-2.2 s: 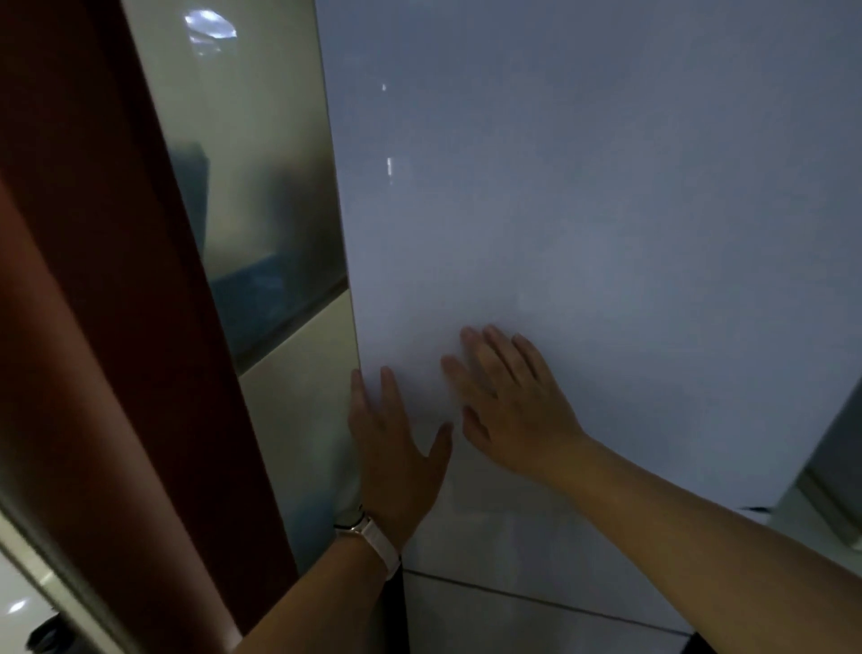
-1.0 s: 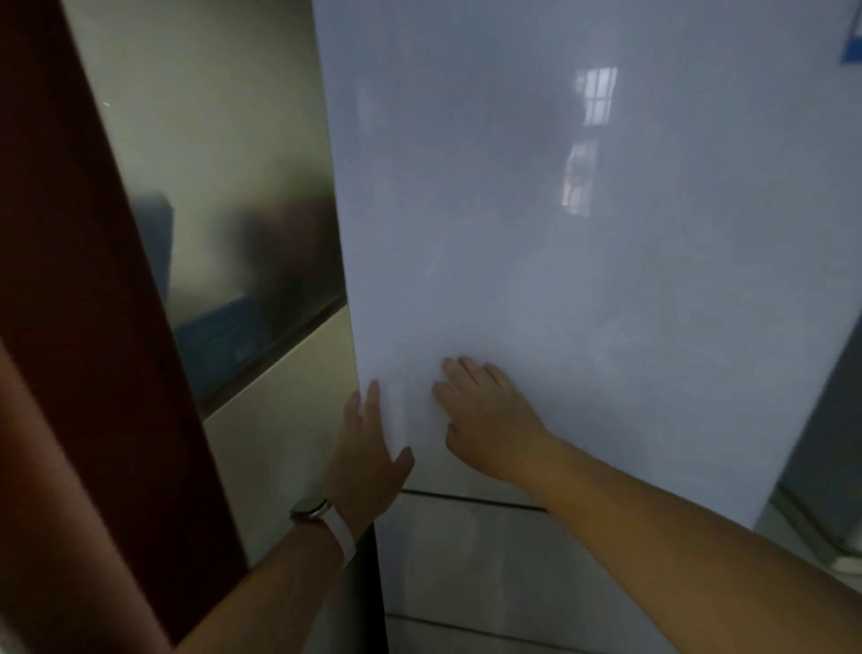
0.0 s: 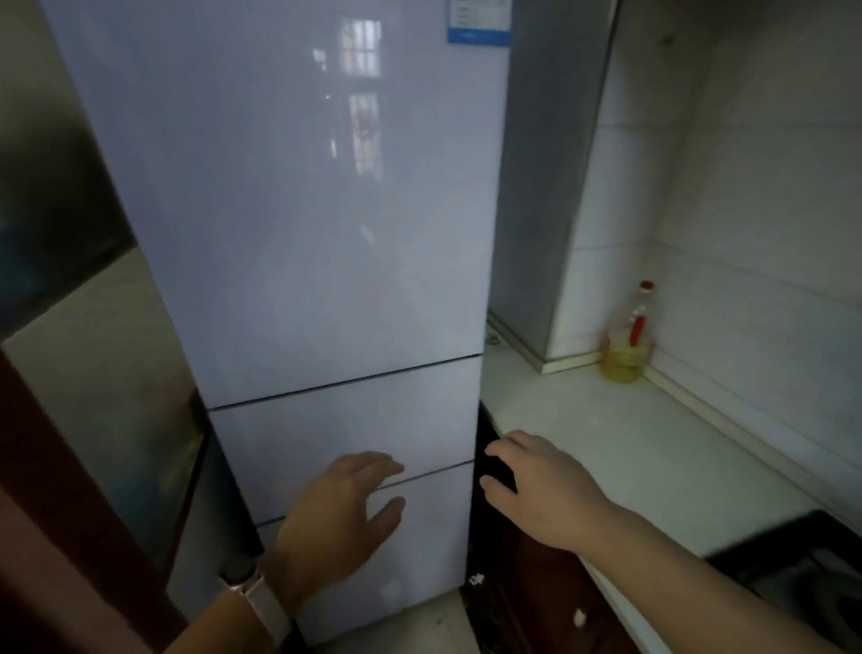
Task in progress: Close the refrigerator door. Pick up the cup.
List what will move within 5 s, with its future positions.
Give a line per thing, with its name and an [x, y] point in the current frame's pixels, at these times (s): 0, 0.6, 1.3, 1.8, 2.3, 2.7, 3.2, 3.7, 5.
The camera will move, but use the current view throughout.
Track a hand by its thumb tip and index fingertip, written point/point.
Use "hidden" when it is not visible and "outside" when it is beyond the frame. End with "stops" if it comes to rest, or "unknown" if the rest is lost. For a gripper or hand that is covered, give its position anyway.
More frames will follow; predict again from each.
left hand: [404, 503]/[403, 472] outside unknown
right hand: [478, 472]/[477, 443] outside unknown

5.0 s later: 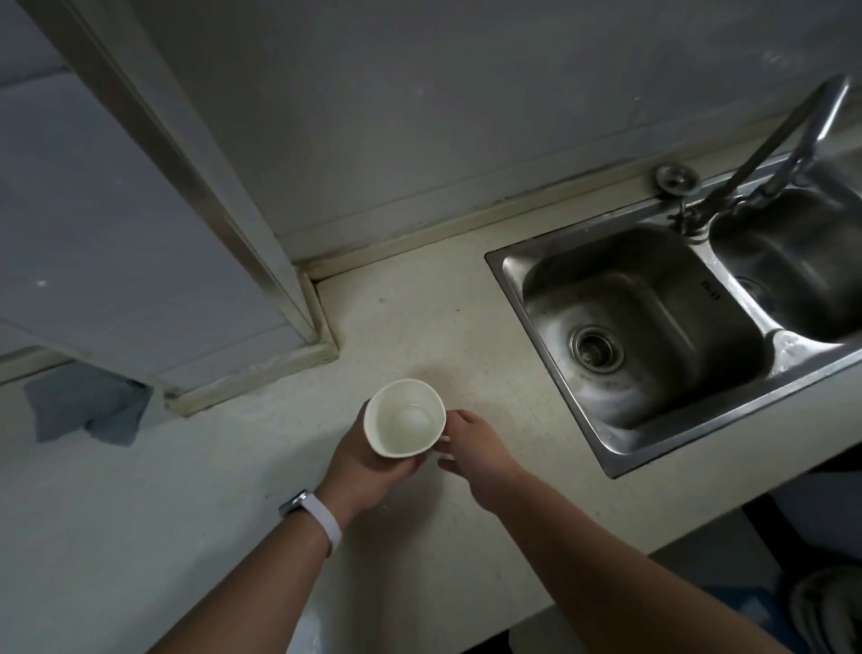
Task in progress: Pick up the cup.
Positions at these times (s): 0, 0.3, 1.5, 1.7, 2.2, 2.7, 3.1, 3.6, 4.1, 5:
red and white paper cup: [405, 421] [405, 413] [690, 498] outside outside outside outside outside outside outside
left hand: [431, 455]/[401, 405] [429, 449]/[402, 402] [679, 641]/[696, 478] outside outside outside outside outside outside outside
right hand: [442, 421]/[428, 423] [440, 419]/[426, 418] [701, 519]/[633, 471] outside/[821, 539] outside outside outside outside outside outside

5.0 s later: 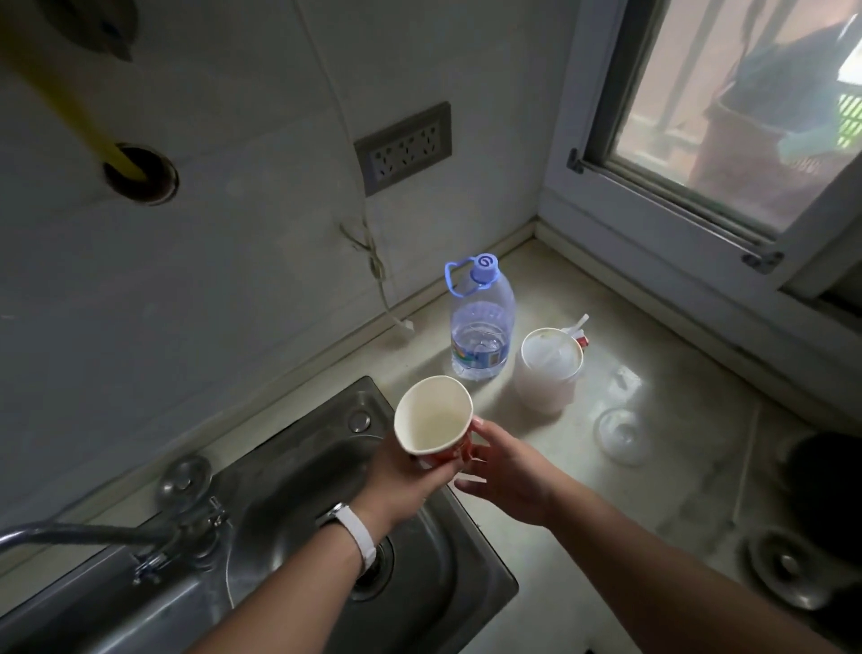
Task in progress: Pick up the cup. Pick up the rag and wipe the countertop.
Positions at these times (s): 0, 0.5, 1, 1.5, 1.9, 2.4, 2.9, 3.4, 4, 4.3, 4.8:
red and white paper cup: [434, 422] [448, 421] [450, 431] [450, 431] [450, 431] [450, 431] hidden hidden hidden hidden hidden
left hand: [461, 469]/[444, 433] [471, 452]/[443, 431] [471, 464]/[443, 435] [415, 477]/[387, 420] [280, 552]/[266, 483] outside outside unknown
right hand: [463, 421]/[442, 431] [476, 414]/[463, 417] [478, 429]/[466, 430] [499, 427]/[489, 424] [390, 469]/[389, 456] outside outside outside unknown

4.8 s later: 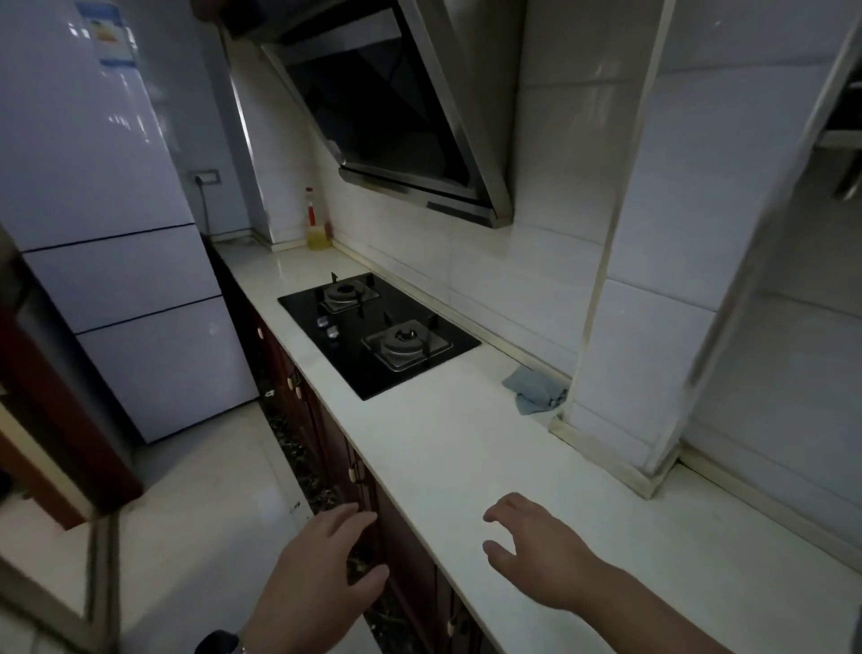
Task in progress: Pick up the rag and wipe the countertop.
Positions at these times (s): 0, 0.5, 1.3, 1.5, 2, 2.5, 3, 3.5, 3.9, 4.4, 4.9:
gray-blue rag: [535, 390] [535, 390] [535, 390] [535, 390] [535, 390] [533, 383] [530, 394] [494, 418] [475, 438] [463, 460] [492, 495]
left hand: [392, 556]/[381, 498] [407, 395]/[403, 366] [462, 363]/[473, 352] [462, 352]/[475, 347] [495, 355]/[503, 361] [524, 371]/[538, 367] [519, 391]/[533, 378] [478, 416]/[497, 403] [456, 437]/[477, 426] [448, 449]/[462, 454] [459, 501]/[472, 500]
right hand: [484, 536]/[481, 509] [465, 408]/[467, 397] [498, 375]/[510, 371] [492, 366]/[506, 363] [509, 364]/[523, 368] [521, 386]/[536, 384] [519, 395]/[535, 383] [483, 423]/[498, 406] [461, 447]/[477, 427] [450, 453]/[462, 454] [481, 485]/[498, 486]

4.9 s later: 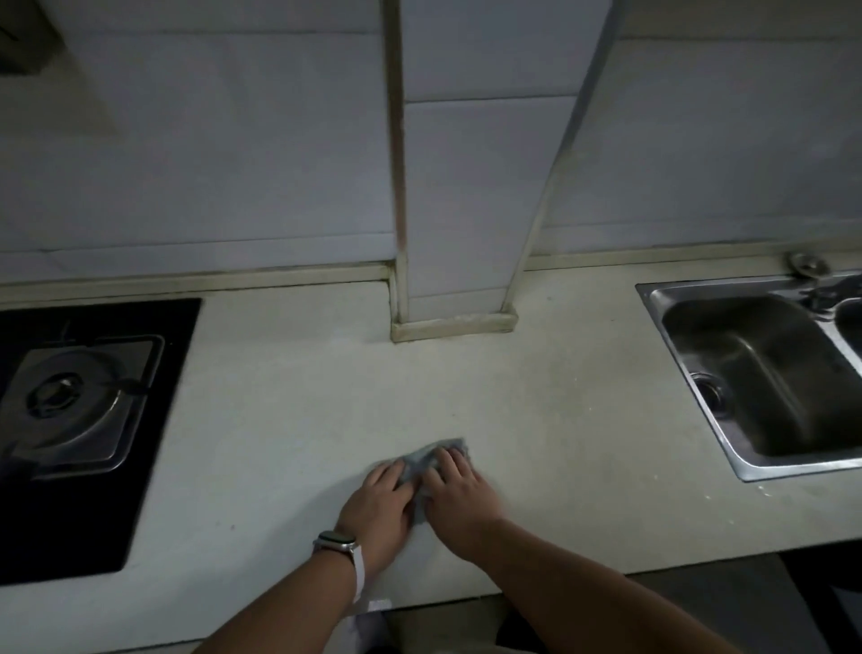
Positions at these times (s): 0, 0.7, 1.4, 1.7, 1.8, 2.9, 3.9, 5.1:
gray-blue rag: [426, 472] [566, 451] [566, 414] [559, 397] [557, 391] [515, 351] [486, 378] [479, 461]
left hand: [411, 523]/[418, 502] [574, 467]/[574, 439] [570, 430]/[573, 401] [565, 412]/[567, 383] [560, 405]/[563, 377] [515, 365]/[518, 337] [481, 396]/[486, 366] [479, 491]/[476, 454]
right hand: [426, 489]/[425, 461] [595, 484]/[588, 469] [586, 430]/[580, 403] [578, 409]/[572, 383] [574, 403]/[569, 377] [528, 362]/[523, 334] [496, 393]/[492, 366] [488, 485]/[486, 453]

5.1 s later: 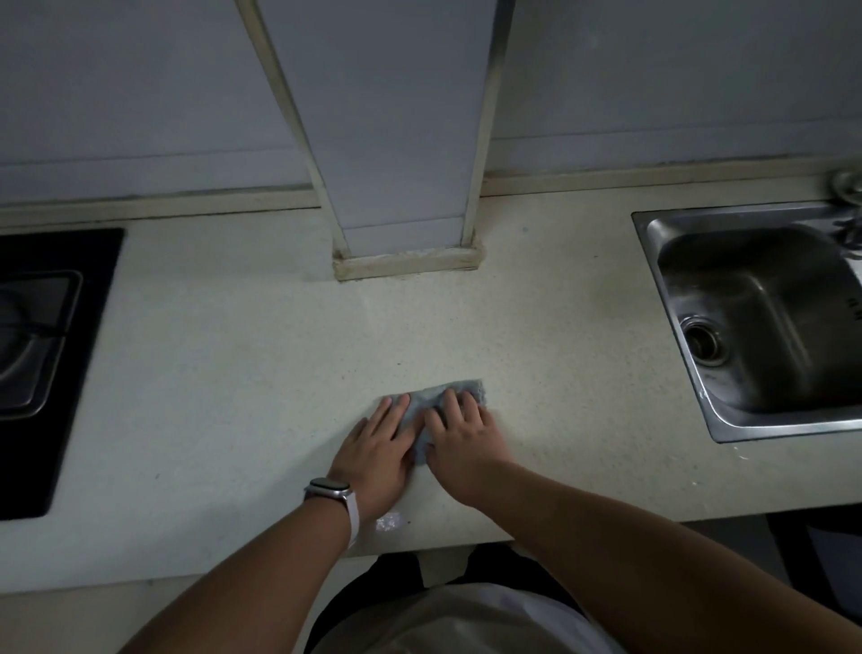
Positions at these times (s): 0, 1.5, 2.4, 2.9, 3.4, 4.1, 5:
gray-blue rag: [427, 413] [377, 307] [503, 320] [531, 392] [543, 427] [541, 427] [512, 417]
left hand: [413, 449]/[419, 407] [364, 319]/[370, 285] [489, 339]/[495, 306] [521, 426]/[512, 390] [527, 461]/[511, 421] [506, 457]/[497, 447] [463, 465]/[474, 449]
right hand: [426, 441]/[430, 406] [372, 322]/[378, 291] [510, 344]/[507, 308] [543, 424]/[530, 383] [560, 451]/[546, 408] [572, 434]/[556, 410] [556, 440]/[534, 409]

